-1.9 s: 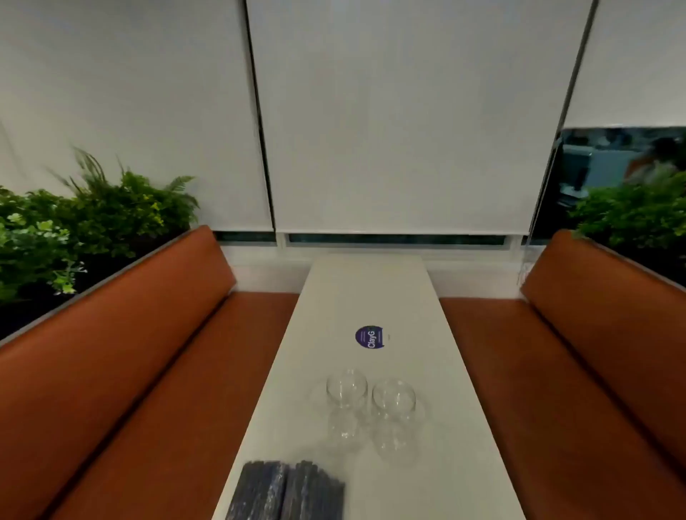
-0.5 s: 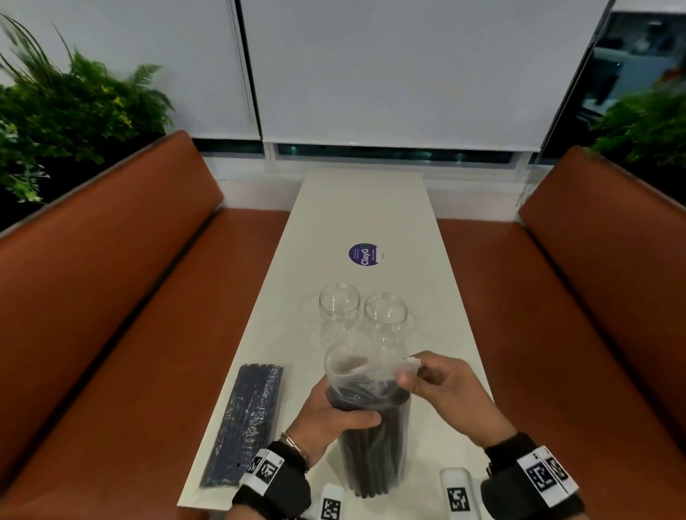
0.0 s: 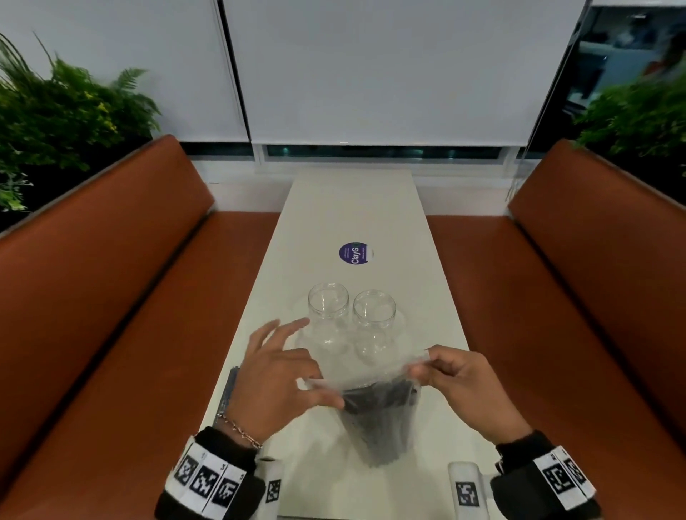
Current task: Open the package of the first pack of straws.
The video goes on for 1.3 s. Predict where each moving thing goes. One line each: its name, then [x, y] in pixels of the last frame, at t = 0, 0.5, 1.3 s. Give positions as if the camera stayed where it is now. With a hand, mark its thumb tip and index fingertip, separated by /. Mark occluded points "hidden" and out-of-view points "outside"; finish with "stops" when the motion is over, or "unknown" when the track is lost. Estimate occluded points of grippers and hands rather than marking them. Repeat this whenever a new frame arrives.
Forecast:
bundle of thick black straws: [378, 422] [390, 435] [384, 417]
wide clear plastic bag: [375, 407] [392, 418] [376, 403]
left hand: [348, 404]/[318, 394] [422, 366]/[413, 349] [305, 375]/[293, 352]
right hand: [412, 369]/[407, 372] [415, 362]/[411, 359] [434, 370]/[430, 366]

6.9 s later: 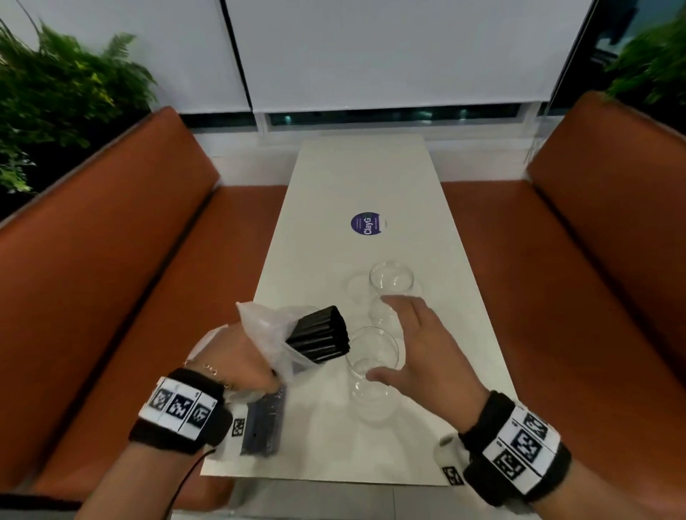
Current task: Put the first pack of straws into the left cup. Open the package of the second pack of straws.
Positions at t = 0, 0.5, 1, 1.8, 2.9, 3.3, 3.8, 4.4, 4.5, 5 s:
bundle of thick black straws: [295, 341] [326, 341] [353, 342] [344, 316] [345, 314] [330, 291] stops
wide clear plastic bag: [268, 338] [323, 331] [344, 324] [342, 290] [222, 331] [169, 350] [280, 358] [433, 411] [432, 414] [428, 396]
clear glass cup: [373, 370] [362, 375] [365, 369] hidden [347, 341] [334, 316] stops
left hand: [311, 405]/[327, 380] [298, 354]/[309, 327] [320, 345]/[336, 310] [405, 354]/[407, 336] unknown
right hand: [366, 376]/[380, 298] [345, 384]/[353, 322] [356, 381]/[360, 360] [369, 386]/[370, 371] [329, 350]/[352, 315] [325, 318]/[355, 296] [370, 405]/[382, 403] [475, 447]/[490, 427] [472, 390]/[491, 381] [479, 349]/[470, 358]

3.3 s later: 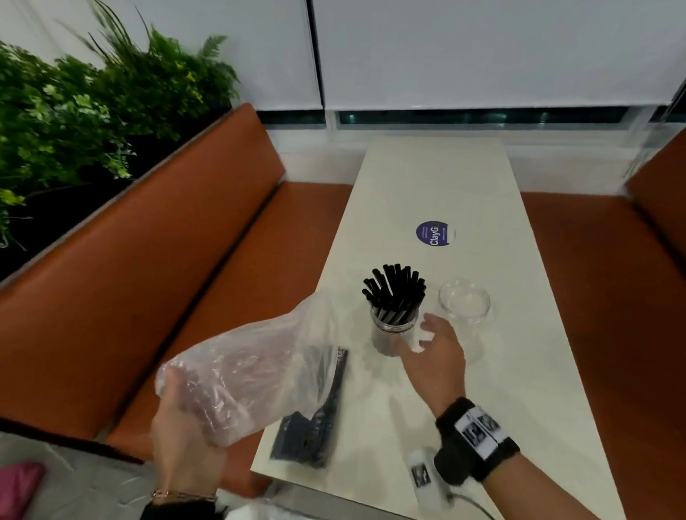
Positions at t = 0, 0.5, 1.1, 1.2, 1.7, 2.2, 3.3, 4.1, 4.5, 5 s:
bundle of thin black straws: [313, 407] [313, 407] [313, 407] [313, 407] [313, 407] [313, 407] [315, 401] [493, 420] [487, 421] [491, 427]
wide clear plastic bag: [255, 370] [369, 401] [526, 484] [515, 479] [508, 452] [498, 475] [456, 449] stops
narrow clear plastic bag with printed symbols: [313, 407] [313, 407] [313, 407] [313, 407] [313, 407] [313, 407] [316, 395] [498, 408] [488, 437] [491, 450]
left hand: [182, 367]/[209, 363] [278, 372]/[294, 403] [389, 379]/[404, 440] [402, 384]/[397, 429] [396, 374]/[398, 400] [392, 421]/[384, 431] [344, 441]/[309, 401] [516, 451]/[495, 401] [484, 465]/[489, 447] [536, 478]/[494, 394]
right hand: [391, 336]/[423, 316] [435, 442]/[450, 444] [556, 516]/[573, 493] [555, 446]/[576, 437] [563, 396]/[551, 404] [549, 466]/[546, 484] [455, 502]/[463, 427] [509, 425]/[501, 377] [462, 463]/[469, 412] [461, 445]/[465, 415]

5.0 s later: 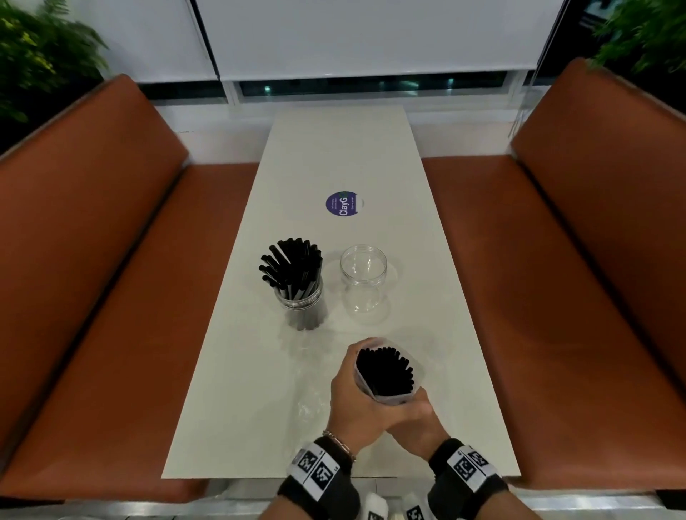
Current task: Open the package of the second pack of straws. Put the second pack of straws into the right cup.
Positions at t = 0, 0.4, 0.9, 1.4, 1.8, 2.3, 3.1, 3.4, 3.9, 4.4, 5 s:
bundle of thin black straws: [385, 377] [384, 384] [383, 389] [353, 340] [354, 304] [382, 299] [400, 278] [395, 278] [392, 289] stops
narrow clear plastic bag with printed symbols: [386, 398] [384, 407] [379, 406] [344, 353] [363, 302] [395, 295] [429, 254] [440, 234] [427, 165] [327, 282] [350, 439]
clear glass cup: [364, 280] [364, 280] [362, 278] [398, 307] [406, 325] [391, 320] [392, 319] [391, 318] [389, 319] stops
left hand: [423, 413]/[385, 347] [410, 406]/[386, 373] [403, 412]/[384, 381] [362, 379]/[345, 349] [334, 339]/[333, 296] [364, 318]/[370, 265] [400, 224]/[436, 206] [451, 181]/[449, 174] [401, 52]/[364, 62] [156, 239]/[198, 239] [253, 387]/[254, 397]
right hand: [362, 400]/[367, 372] [389, 431]/[379, 399] [373, 289]/[367, 272] [401, 329]/[397, 318] [394, 336]/[400, 241] [380, 331]/[383, 289] [376, 330]/[397, 277] [375, 325]/[398, 279] [374, 322]/[397, 274] [421, 304]/[417, 238] [436, 384]/[432, 401]

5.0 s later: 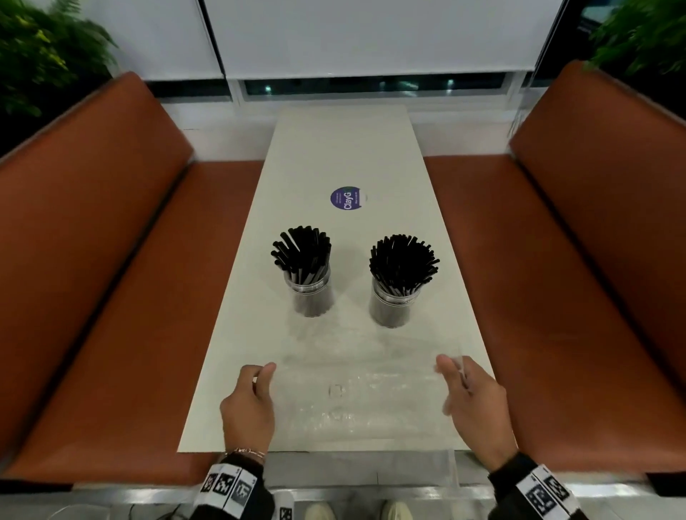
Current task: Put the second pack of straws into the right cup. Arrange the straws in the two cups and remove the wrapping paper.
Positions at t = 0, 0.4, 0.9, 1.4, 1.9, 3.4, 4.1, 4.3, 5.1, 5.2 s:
bundle of thin black straws: [399, 278] [399, 278] [399, 278] [390, 259] [379, 252] [379, 247] [381, 250] [382, 250] [382, 258] [382, 258]
narrow clear plastic bag with printed symbols: [362, 402] [363, 397] [331, 389] stops
clear glass cup: [392, 303] [392, 303] [392, 303] [384, 283] stops
left hand: [266, 364]/[266, 375] [321, 393]/[295, 358] [295, 363]/[256, 329] [386, 261]/[398, 265] [410, 290]/[376, 259] [409, 283]/[369, 257] [411, 285]/[367, 253] [411, 287]/[365, 260] [321, 319]/[291, 298] [319, 307]/[274, 279]
right hand: [440, 358]/[436, 374] [423, 398]/[435, 398] [375, 335]/[426, 300] [350, 271]/[421, 229] [359, 248]/[362, 231] [357, 257]/[374, 223] [365, 265]/[370, 234] [368, 268]/[372, 235] [361, 305]/[368, 268] [335, 318]/[346, 271]

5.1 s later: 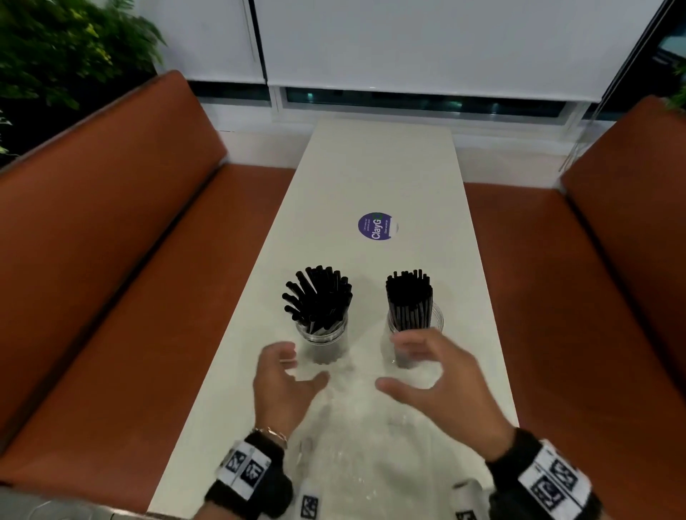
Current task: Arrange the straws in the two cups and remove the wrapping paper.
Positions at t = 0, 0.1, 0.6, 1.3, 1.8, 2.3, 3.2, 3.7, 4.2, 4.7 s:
bundle of thick black straws: [320, 311] [320, 311] [322, 307] [319, 294] [322, 289] [321, 287] [336, 305] stops
wide clear plastic bag: [359, 445] [359, 445] [359, 445] [359, 445] [359, 445] [359, 445] [359, 445] [359, 445] [359, 445] [330, 482]
narrow clear plastic bag with printed symbols: [348, 461] [348, 461] [348, 461] [348, 461] [348, 461] [348, 461] [348, 461] [334, 444] [337, 413] [328, 445]
clear glass cup: [324, 340] [324, 340] [323, 343] hidden hidden hidden [337, 332] stops
left hand: [330, 377]/[299, 347] [329, 364]/[283, 320] [340, 352]/[318, 305] [331, 316]/[320, 304] [340, 317]/[314, 295] [336, 319]/[321, 306] [268, 452]/[240, 426] [262, 395]/[255, 400] [237, 447]/[268, 404] outside/[266, 468]
right hand: [380, 389]/[393, 338] [345, 396]/[366, 332] [293, 331]/[333, 273] [301, 290]/[323, 262] [305, 284]/[330, 261] [301, 280]/[336, 253] [399, 489]/[425, 434] [426, 437]/[431, 437] [447, 497]/[394, 444] outside/[388, 481]

